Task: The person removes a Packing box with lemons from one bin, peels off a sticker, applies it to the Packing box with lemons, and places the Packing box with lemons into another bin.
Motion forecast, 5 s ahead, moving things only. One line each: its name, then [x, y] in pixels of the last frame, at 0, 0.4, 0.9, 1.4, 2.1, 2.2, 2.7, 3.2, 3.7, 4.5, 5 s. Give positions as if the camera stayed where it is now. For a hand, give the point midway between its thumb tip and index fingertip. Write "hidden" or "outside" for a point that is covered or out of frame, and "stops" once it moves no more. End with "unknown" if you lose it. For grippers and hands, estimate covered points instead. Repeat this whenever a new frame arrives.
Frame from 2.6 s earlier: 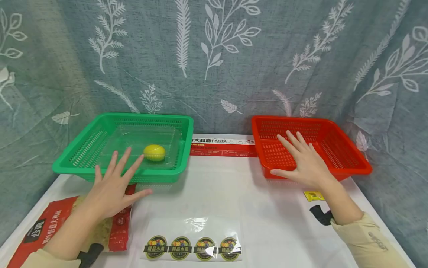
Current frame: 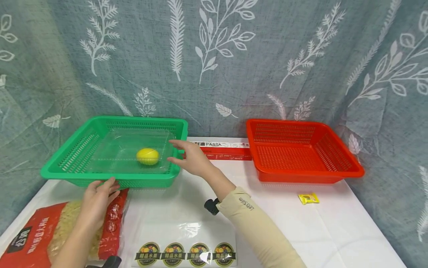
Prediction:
clear plastic box with a lemon: [134, 150] [134, 150] [134, 150] [134, 148] [133, 148] [133, 147] [130, 149] [129, 147] [126, 144] [132, 141] [145, 145]
right hand: [162, 150] [151, 155] [146, 151] [147, 147] [148, 146] [147, 145] [149, 147] [144, 145] [146, 142] [158, 137] [175, 141]

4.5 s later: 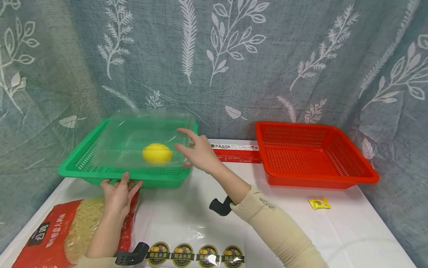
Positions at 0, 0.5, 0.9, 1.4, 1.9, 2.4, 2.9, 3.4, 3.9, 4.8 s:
clear plastic box with a lemon: [145, 141] [158, 145] [182, 154] [210, 167] [226, 180] [228, 192] [230, 198] [226, 194] [226, 192] [229, 191]
left hand: [114, 173] [116, 171] [116, 171] [116, 171] [115, 169] [115, 169] [114, 169] [115, 171] [115, 172] [152, 212]
right hand: [169, 137] [186, 142] [209, 152] [234, 167] [252, 182] [253, 193] [255, 198] [250, 193] [248, 191] [264, 198]

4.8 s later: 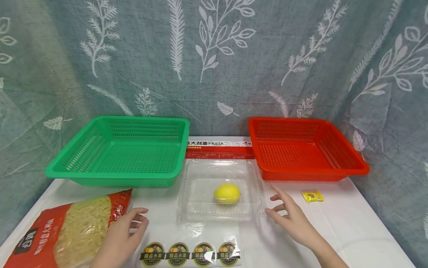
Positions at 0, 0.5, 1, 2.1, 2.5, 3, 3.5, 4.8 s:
round black and gold fruit sticker: [152, 255] [152, 255] [152, 255] [176, 258] [182, 260] [192, 256] [194, 255] [212, 247]
clear backing sheet with round stickers: [191, 240] [191, 240] [191, 240] [209, 247] [215, 249] [226, 246] [227, 243] [226, 248]
left hand: [143, 213] [141, 244] [144, 248] [163, 248] [169, 250] [177, 245] [179, 243] [178, 249]
right hand: [257, 194] [255, 200] [238, 209] [207, 229] [195, 238] [185, 246] [183, 252] [193, 245]

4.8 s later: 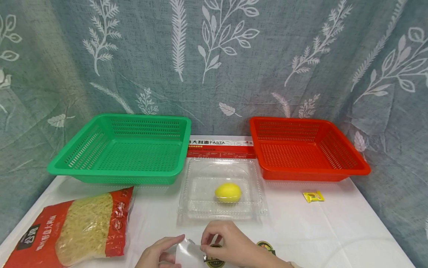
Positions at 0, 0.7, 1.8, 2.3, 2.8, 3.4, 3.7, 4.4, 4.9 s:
round black and gold fruit sticker: [211, 246] [207, 236] [212, 228] [218, 214] [221, 192] [222, 178] stops
left hand: [178, 247] [186, 238] [194, 225] [200, 212] [203, 191] [204, 178] [204, 178] [204, 180] [208, 181]
right hand: [193, 244] [204, 238] [212, 226] [217, 213] [218, 193] [219, 178] stops

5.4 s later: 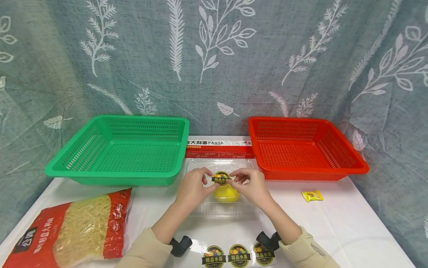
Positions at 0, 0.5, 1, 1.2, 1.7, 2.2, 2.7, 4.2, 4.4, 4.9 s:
left hand: [207, 180] [204, 180] [195, 180] [193, 181] [186, 183] [181, 183] [179, 182] [182, 177] [182, 178] unknown
right hand: [221, 178] [233, 180] [238, 181] [240, 182] [245, 185] [251, 186] [266, 182] [306, 168] [308, 167] [308, 165]

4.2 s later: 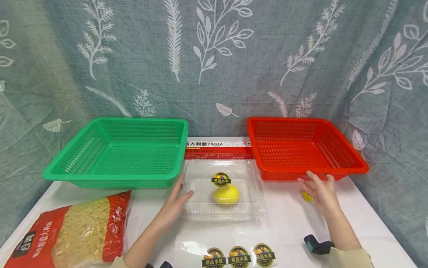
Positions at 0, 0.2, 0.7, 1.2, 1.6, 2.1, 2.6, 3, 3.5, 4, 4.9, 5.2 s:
clear plastic box with a lemon: [221, 189] [221, 190] [220, 190] [219, 190] [221, 192] [226, 198] [229, 195] [240, 181] [257, 153] [279, 137] [300, 140] [296, 148]
round black and gold fruit sticker: [221, 179] [221, 180] [220, 181] [218, 181] [220, 183] [226, 188] [229, 185] [239, 170] [255, 144] [275, 125] [300, 132] [295, 140]

